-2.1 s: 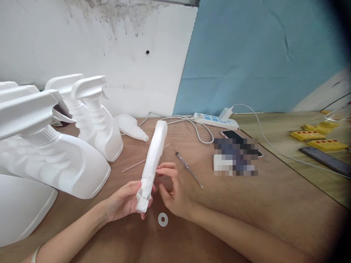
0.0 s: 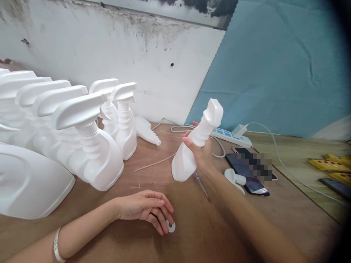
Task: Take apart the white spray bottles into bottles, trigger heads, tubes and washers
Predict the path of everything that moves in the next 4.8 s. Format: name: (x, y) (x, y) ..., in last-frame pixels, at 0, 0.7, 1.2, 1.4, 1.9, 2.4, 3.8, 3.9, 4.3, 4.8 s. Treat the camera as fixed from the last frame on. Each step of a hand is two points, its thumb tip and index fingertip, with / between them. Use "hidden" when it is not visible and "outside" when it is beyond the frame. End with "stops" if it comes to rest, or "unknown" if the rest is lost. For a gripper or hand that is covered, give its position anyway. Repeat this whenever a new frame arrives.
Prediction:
white spray bottle with trigger head: (195, 143) (142, 127) stops
white ring washer: (171, 226) (171, 226) (171, 226) (171, 226) (167, 224) (166, 207) (158, 178) (158, 179) (161, 188) (160, 186)
white trigger head: (235, 180) (235, 180) (235, 180) (235, 180) (233, 170) (191, 159) (162, 184) (163, 185) (162, 189) (162, 188)
small clear-handled screwdriver: (201, 185) (201, 185) (201, 185) (201, 185) (201, 185) (189, 178) (192, 179) stops
left hand: (165, 201)/(172, 212) (168, 237)/(178, 227) (168, 229)/(170, 224) (164, 221)/(167, 229) (163, 220)/(167, 227) (169, 208)/(165, 213) (158, 185)/(153, 178) (159, 187)/(156, 178) (160, 192)/(161, 188) (160, 192)/(161, 189)
right hand: (185, 137)/(192, 129) (131, 123)/(143, 118) (144, 144)/(157, 130) (187, 165)/(191, 151) (220, 177)/(222, 170) (194, 166)/(197, 159) (164, 192)/(161, 183) (163, 192)/(162, 184) (164, 194)/(163, 188) (164, 193)/(162, 188)

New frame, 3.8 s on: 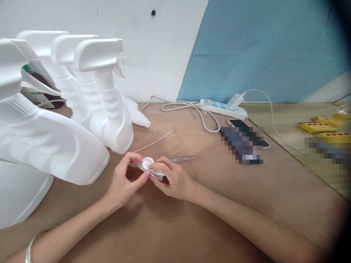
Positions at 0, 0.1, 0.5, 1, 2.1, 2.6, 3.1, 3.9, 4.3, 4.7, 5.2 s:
white ring washer: (147, 163) (148, 163) (152, 172) (151, 171) (150, 171) (151, 174) (151, 173) (154, 177) (154, 177) (154, 175) (154, 173)
white trigger head: (151, 169) (152, 169) (153, 173) (152, 173) (151, 173) (153, 174) (154, 174) (159, 177) (159, 178) (160, 178) (155, 174)
thin white dip tube: (151, 145) (151, 145) (151, 145) (151, 145) (151, 145) (151, 145) (151, 145) (157, 157) (156, 156) (149, 149) (177, 123)
left hand: (147, 170)/(141, 164) (148, 173)/(144, 164) (150, 178)/(151, 173) (149, 178)/(150, 175) (149, 178)/(149, 175) (149, 180)/(153, 174) (150, 179)/(154, 168) (149, 185)/(159, 172) (149, 185)/(159, 172) (151, 186)/(160, 170) (150, 180)/(154, 169)
right hand: (155, 176)/(150, 168) (154, 177)/(152, 168) (155, 178)/(153, 173) (155, 178)/(152, 173) (154, 178)/(153, 171) (153, 179)/(154, 170) (169, 157)/(159, 155) (177, 143)/(167, 141) (175, 144)/(171, 146) (180, 140)/(175, 141) (164, 157)/(164, 149)

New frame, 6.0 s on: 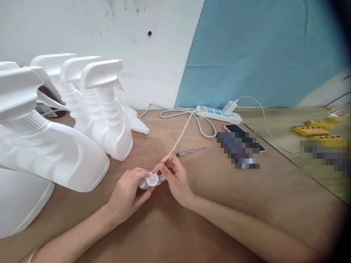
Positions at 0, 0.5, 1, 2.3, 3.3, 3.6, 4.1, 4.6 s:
white trigger head: (152, 180) (153, 181) (151, 183) (147, 183) (152, 191) (156, 210) (166, 218) (170, 209)
thin white dip tube: (178, 140) (191, 137) (190, 130) (156, 143) (147, 144) (160, 159) (157, 164) (159, 161)
left hand: (149, 185)/(152, 178) (150, 185)/(154, 181) (150, 187)/(154, 182) (151, 186)/(153, 176) (150, 182)/(152, 173) (157, 197)/(159, 181) (163, 223)/(165, 193) (161, 210)/(162, 185)
right hand: (161, 164)/(163, 165) (162, 172)/(164, 168) (156, 179)/(157, 178) (152, 179)/(153, 183) (163, 153)/(161, 148) (158, 155)/(157, 149) (153, 163)/(150, 161) (156, 158)/(149, 155)

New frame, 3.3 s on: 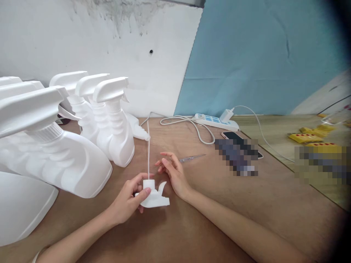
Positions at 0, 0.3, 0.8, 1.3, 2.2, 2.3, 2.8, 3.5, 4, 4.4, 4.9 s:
white trigger head: (154, 197) (158, 215) (167, 224) (171, 215) (164, 188) (165, 189) (163, 189) (159, 196) (148, 195) (141, 195) (139, 188)
thin white dip tube: (149, 151) (161, 166) (159, 170) (161, 167) (151, 153) (152, 154) (149, 157) (157, 163) hidden hidden hidden
white plastic bottle body: (137, 129) (137, 129) (137, 129) (137, 129) (137, 129) (137, 129) (135, 128) (182, 127) (184, 154) (186, 157) (194, 160)
left hand: (152, 187)/(153, 179) (158, 203)/(161, 187) (165, 229)/(166, 199) (163, 216)/(163, 191) (155, 188)/(152, 181) (155, 187)/(153, 180) (154, 189)/(152, 181) (152, 191)/(150, 183) (144, 177)/(143, 174) (144, 175)/(140, 173) (149, 181)/(142, 176)
right hand: (164, 159)/(162, 155) (160, 162)/(158, 156) (155, 169)/(151, 167) (158, 164)/(151, 161) (149, 129)/(155, 131) (145, 127)/(150, 131) (143, 129)/(144, 134) (166, 144)/(166, 143) (155, 182)/(155, 167) (155, 185)/(153, 173) (153, 189)/(153, 171)

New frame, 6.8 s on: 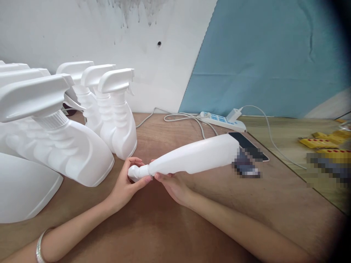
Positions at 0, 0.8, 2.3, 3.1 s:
white trigger head: (136, 173) (139, 177) (142, 184) (142, 165)
white plastic bottle body: (196, 157) (187, 151) (187, 151) (204, 164)
left hand: (149, 175)/(142, 164) (150, 179)/(144, 170) (148, 182)/(149, 177) (140, 173)/(137, 154)
right hand: (156, 174)/(154, 160) (159, 172)/(155, 161) (156, 177)/(157, 168) (160, 173)/(159, 161)

